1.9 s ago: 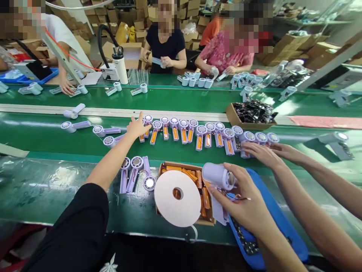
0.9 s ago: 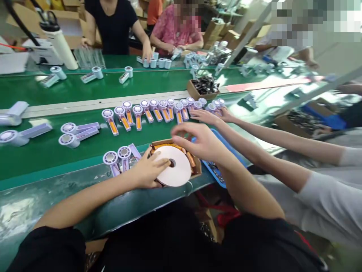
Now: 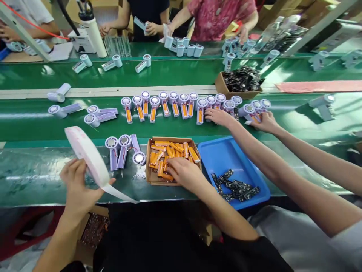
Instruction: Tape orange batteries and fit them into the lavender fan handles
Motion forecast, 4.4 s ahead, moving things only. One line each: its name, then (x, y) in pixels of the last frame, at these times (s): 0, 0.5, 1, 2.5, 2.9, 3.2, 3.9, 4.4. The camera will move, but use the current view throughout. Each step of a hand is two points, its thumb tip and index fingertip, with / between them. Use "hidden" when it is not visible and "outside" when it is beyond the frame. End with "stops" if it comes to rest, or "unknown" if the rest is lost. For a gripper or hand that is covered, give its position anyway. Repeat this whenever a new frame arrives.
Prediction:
white tape roll: (88, 156) (122, 162) (110, 167) (61, 168) (60, 171) stops
lavender fan: (137, 153) (137, 153) (137, 153) (137, 153) (138, 153) (127, 160) (122, 172) (112, 172)
orange battery: hidden (157, 168) (136, 162) (248, 112) (179, 154) (154, 164) (127, 173) (107, 194)
left hand: (109, 178)/(94, 160) (113, 178)/(122, 167) (110, 187)/(109, 173) (90, 168)/(88, 157) (140, 166)/(140, 151) (122, 172)/(129, 162) (127, 177)/(127, 176) (120, 208)/(118, 199)
right hand: (166, 173)/(165, 166) (167, 163)/(163, 154) (152, 154)/(156, 145) (249, 107)/(247, 108) (186, 150)/(186, 144) (167, 158)/(168, 148) (140, 172)/(147, 163) (128, 200)/(131, 177)

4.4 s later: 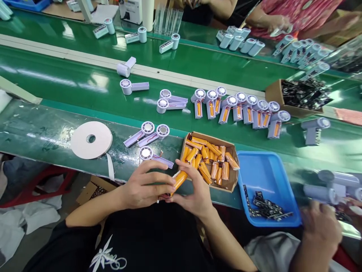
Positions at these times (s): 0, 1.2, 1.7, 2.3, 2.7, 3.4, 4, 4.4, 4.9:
lavender fan: (154, 156) (156, 160) (155, 160) (160, 159) (226, 95) (213, 101) stops
lavender fan: (172, 97) (172, 97) (172, 97) (172, 97) (196, 102) (152, 164) (158, 152) stops
lavender fan: (169, 105) (169, 105) (169, 105) (169, 105) (195, 109) (160, 170) (168, 162) stops
lavender fan: (132, 86) (132, 86) (132, 86) (132, 86) (132, 86) (132, 86) (132, 86) (171, 93) (183, 106)
lavender fan: (126, 67) (126, 67) (126, 67) (126, 67) (126, 67) (126, 67) (126, 67) (153, 71) (129, 102)
lavender fan: (141, 133) (141, 133) (141, 133) (141, 133) (141, 133) (141, 133) (144, 141) (139, 139) (139, 139)
orange battery: (178, 181) (167, 162) (185, 145) (206, 125) (220, 112) (239, 117) stops
left hand: (172, 196)/(174, 188) (159, 150)/(157, 152) (157, 147)/(158, 149) (164, 147)/(164, 147) (186, 118)/(194, 100) (159, 168)/(160, 180) (165, 140)/(168, 129) (161, 78)/(153, 69) (119, 107)/(133, 100)
right hand: (167, 188)/(178, 167) (162, 165)/(160, 159) (153, 167)/(156, 159) (158, 166)/(159, 160) (224, 103)/(227, 101) (193, 121)/(191, 117) (169, 104)/(164, 89) (177, 108)/(176, 102) (179, 109)/(179, 99)

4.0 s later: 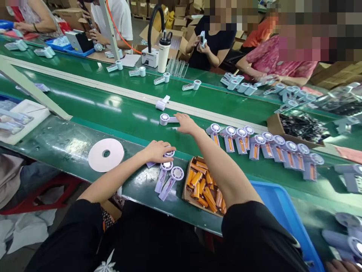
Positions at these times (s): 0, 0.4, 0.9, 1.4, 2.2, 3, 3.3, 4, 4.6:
white tape roll: (106, 154) (106, 154) (106, 154) (106, 154) (105, 164) (170, 172) (175, 175) (111, 172) (149, 153)
lavender fan: (169, 119) (180, 124) (190, 133) (182, 148) (184, 152) (184, 152) (184, 152) (184, 152) (189, 154)
lavender fan: (162, 103) (165, 104) (145, 126) (140, 151) (142, 149) stops
orange battery: hidden hidden hidden hidden hidden (215, 178) (192, 180) (245, 182) (253, 185)
left hand: (172, 161)/(175, 151) (172, 108)/(165, 100) (134, 128)/(146, 123) (138, 141)/(150, 148) (110, 184)/(104, 167) (148, 183)/(161, 171) (147, 182)/(167, 172) (134, 168)/(139, 159) (184, 152)/(184, 155)
right hand: (177, 129)/(173, 117) (184, 133)/(183, 128) (186, 134)/(186, 125) (177, 144)/(182, 134) (150, 209)/(150, 186) (208, 175)/(196, 170) (197, 181)/(187, 172) (248, 180)/(262, 167) (255, 189)/(259, 178)

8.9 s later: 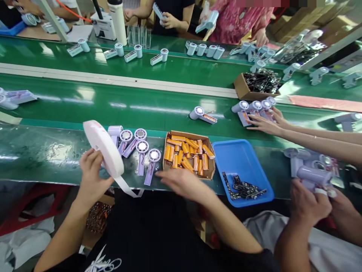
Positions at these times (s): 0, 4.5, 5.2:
white tape roll: (103, 148) (58, 182) (89, 165)
left hand: (113, 168)/(108, 149) (79, 194)/(68, 172) unknown
right hand: (161, 182)/(153, 176) (162, 158)/(160, 154) (138, 198)/(138, 190)

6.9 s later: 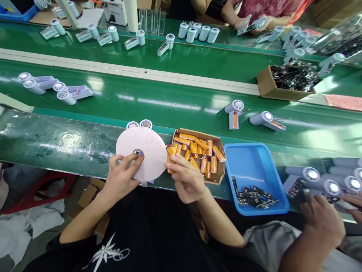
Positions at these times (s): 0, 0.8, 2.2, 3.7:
white tape roll: (141, 153) (111, 164) (85, 168) (85, 168)
lavender fan: (157, 161) (157, 161) (157, 161) (173, 114)
orange battery: (171, 159) (261, 142) (156, 196) (176, 115)
left hand: (134, 172)/(142, 158) (111, 183)/(114, 167) (151, 171)/(153, 170) (174, 108)/(172, 111)
right hand: (177, 178)/(173, 177) (225, 150)/(228, 136) (155, 202)/(148, 191) (175, 117)/(174, 110)

